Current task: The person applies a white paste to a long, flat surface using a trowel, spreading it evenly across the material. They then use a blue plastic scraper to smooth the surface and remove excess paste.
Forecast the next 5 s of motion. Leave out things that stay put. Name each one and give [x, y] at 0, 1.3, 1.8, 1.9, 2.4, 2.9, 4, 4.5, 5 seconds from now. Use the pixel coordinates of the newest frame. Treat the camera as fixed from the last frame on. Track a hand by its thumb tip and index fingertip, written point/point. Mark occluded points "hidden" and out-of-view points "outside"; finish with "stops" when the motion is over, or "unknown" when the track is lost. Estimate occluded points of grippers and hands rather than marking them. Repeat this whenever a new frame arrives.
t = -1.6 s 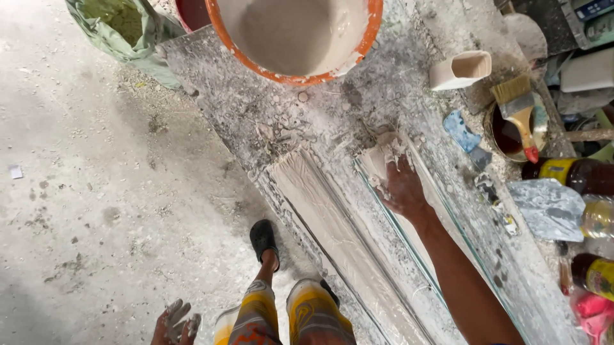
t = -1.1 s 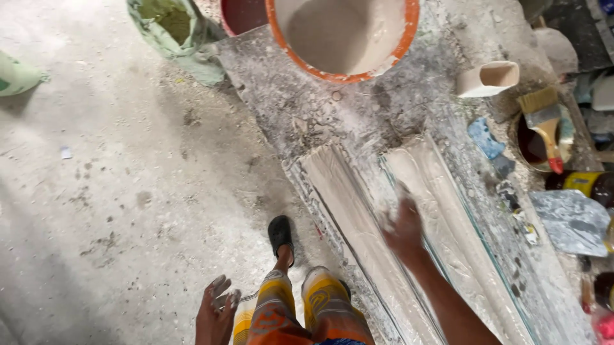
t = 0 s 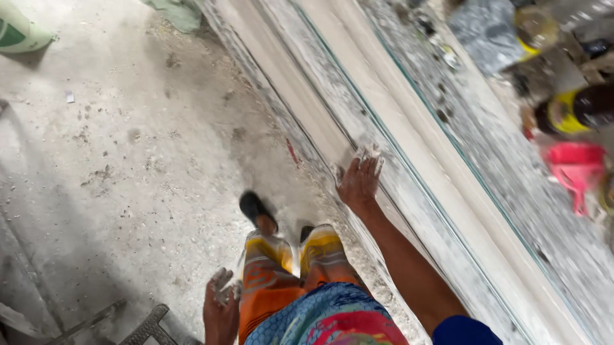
left hand: [235, 287]/[223, 273] outside outside outside outside outside [181, 273]/[167, 267] [102, 124]/[94, 117] [193, 51]/outside
right hand: [340, 176]/[362, 158] outside outside outside outside outside/[487, 330] [277, 80]/[275, 54] [307, 46]/[314, 46] [233, 80]/[244, 70]

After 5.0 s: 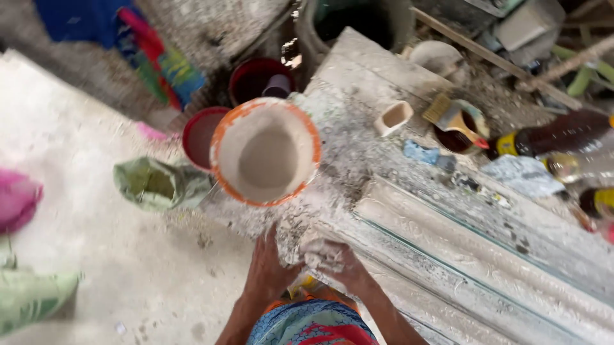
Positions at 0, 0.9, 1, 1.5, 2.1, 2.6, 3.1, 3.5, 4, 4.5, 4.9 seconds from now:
blue plastic scraper: [420, 152] [420, 152] [458, 125] [394, 154] [356, 175] [328, 163] [367, 196] [325, 243] [299, 242] [309, 240] [312, 237]
dark gray flat scraper: [446, 163] [446, 163] [494, 139] [355, 170] [321, 184] [352, 135] [306, 185] stops
left hand: [302, 267]/[272, 221] [327, 244]/[329, 218] [325, 248]/[325, 221] [332, 240]/[323, 221] [318, 193]/[314, 187] [312, 188]/[304, 177] [349, 217]/[347, 205] [316, 260]/[312, 248] [298, 255]/[293, 245] [307, 256]/[304, 243] [304, 248]/[301, 238]
right hand: [327, 260]/[325, 242] [438, 156]/[441, 144] [441, 150]/[438, 138] [390, 185]/[393, 168] [362, 183]/[361, 180] [359, 139]/[360, 135] [367, 212]/[365, 206] [336, 223]/[336, 207] [314, 219]/[337, 220] [327, 221]/[330, 211] [323, 212]/[327, 201]

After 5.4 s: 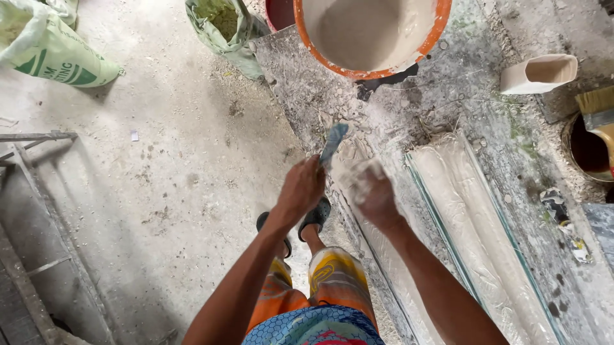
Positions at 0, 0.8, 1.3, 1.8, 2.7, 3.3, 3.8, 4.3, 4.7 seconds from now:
blue plastic scraper: [333, 143] [340, 139] [343, 138] [348, 155] [418, 283] outside outside outside outside
left hand: [327, 169]/[328, 168] [318, 154]/[320, 143] [320, 152]/[322, 139] [324, 170]/[329, 159] [394, 303]/[396, 288] outside outside outside outside
right hand: [348, 173]/[349, 165] [357, 135]/[369, 130] [361, 134]/[372, 140] [367, 154]/[376, 146] [439, 279]/[439, 275] outside outside outside outside

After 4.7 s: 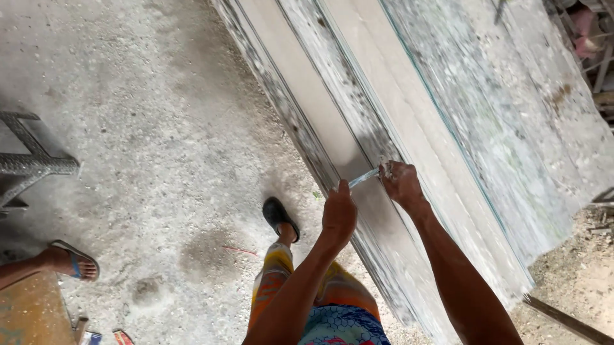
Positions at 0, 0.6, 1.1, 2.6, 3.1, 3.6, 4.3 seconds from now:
blue plastic scraper: [364, 177] [424, 284] outside [158, 245] [55, 135] [1, 86] outside
left hand: [348, 197]/[344, 182] [407, 304]/[403, 287] outside [160, 276]/[173, 267] [55, 161]/[74, 159] [6, 103]/[38, 109] outside
right hand: [382, 171]/[383, 169] [441, 275]/[447, 277] outside [450, 265]/[483, 259] [227, 24]/outside outside outside

